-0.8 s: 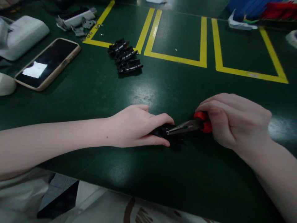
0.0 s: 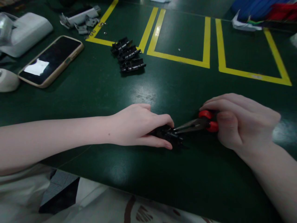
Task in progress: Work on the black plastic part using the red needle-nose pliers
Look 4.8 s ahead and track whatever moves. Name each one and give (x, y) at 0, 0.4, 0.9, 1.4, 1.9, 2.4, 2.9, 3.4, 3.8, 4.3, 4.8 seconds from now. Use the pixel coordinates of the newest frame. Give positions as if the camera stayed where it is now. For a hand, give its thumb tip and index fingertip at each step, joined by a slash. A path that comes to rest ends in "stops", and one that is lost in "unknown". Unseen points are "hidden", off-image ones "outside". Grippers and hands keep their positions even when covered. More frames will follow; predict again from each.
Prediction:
red needle-nose pliers: (206, 123) (202, 124) (201, 125) (200, 125) (200, 125) (203, 125) (202, 125) (200, 126) (200, 125) stops
left hand: (170, 147)/(169, 128) (169, 147)/(169, 128) (169, 147)/(170, 127) (168, 147)/(170, 127) (168, 145)/(170, 127) (170, 146)/(172, 126) (171, 146)/(174, 124) stops
right hand: (216, 110)/(203, 113) (212, 110)/(200, 115) (207, 113)/(198, 116) (207, 112)/(197, 117) (208, 110)/(199, 116) (217, 120)/(202, 116) (229, 133)/(199, 113) (218, 125)/(198, 113) (216, 118)/(198, 112) (219, 112)/(200, 111) (212, 113)/(199, 112)

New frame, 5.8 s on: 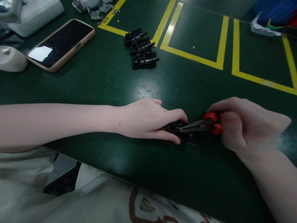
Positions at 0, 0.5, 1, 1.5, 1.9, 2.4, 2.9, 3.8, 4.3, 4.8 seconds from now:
red needle-nose pliers: (212, 124) (210, 125) (210, 125) (210, 124) (210, 126) (211, 126) (209, 125) (206, 127) (212, 124) (211, 125)
right hand: (220, 112)/(210, 116) (221, 112)/(208, 115) (224, 113)/(209, 116) (227, 111)/(209, 113) (230, 110)/(210, 113) (230, 110)/(210, 115) (225, 109)/(209, 115) (213, 117)/(203, 120) (223, 110)/(206, 116) (222, 111)/(207, 116)

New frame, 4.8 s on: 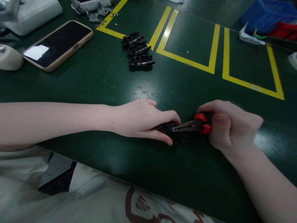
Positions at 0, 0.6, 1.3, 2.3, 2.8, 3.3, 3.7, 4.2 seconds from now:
right hand: (211, 112)/(199, 116) (213, 112)/(199, 116) (205, 116)/(198, 120) (209, 121)/(196, 120) (212, 116)/(197, 120) (207, 115)/(196, 121) stops

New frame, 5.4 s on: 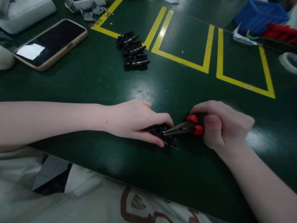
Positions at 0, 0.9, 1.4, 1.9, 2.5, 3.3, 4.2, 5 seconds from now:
red needle-nose pliers: (194, 126) (194, 126) (195, 126) (194, 127) (192, 127) (191, 126) (197, 124) (202, 111)
black plastic part: (163, 134) (163, 135) (163, 135) (163, 136) (162, 136) (162, 135) (157, 132) (155, 115)
left hand: (161, 145)/(169, 128) (161, 145)/(169, 128) (162, 144)/(169, 127) (160, 146)/(170, 129) (160, 146)/(169, 129) (161, 145)/(169, 128) (158, 142)/(168, 126) (160, 130)/(151, 110)
right hand: (202, 113)/(193, 118) (201, 112)/(191, 119) (203, 111)/(192, 118) (201, 115)/(192, 119) (199, 114)/(190, 120) (198, 113)/(189, 120) (210, 111)/(195, 115) (208, 99)/(203, 101)

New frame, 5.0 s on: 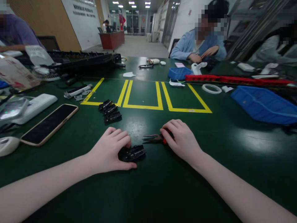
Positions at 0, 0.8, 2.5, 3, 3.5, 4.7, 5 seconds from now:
red needle-nose pliers: (164, 139) (166, 137) (161, 132) (158, 130) (153, 136) (156, 138) (157, 140)
left hand: (137, 166)/(128, 149) (133, 161)/(127, 144) unknown
right hand: (162, 130)/(163, 131) (174, 147)/(170, 126) (168, 143)/(166, 125) (164, 141)/(166, 123) (163, 149)/(160, 129) (169, 154)/(176, 116) (169, 157)/(177, 122)

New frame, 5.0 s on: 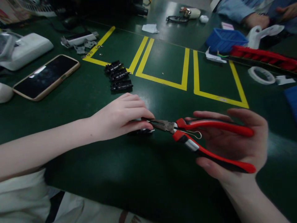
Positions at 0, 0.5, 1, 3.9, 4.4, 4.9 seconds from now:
red needle-nose pliers: (180, 130) (194, 126) (186, 133) hidden hidden (201, 135)
left hand: (151, 125)/(153, 121) (136, 146)/(162, 116) (138, 158)/(156, 119) (150, 148)/(162, 122) (152, 146)/(162, 124) (151, 146)/(164, 125)
right hand: (195, 157)/(225, 112) (218, 138)/(221, 108) (212, 154)/(225, 115) unknown

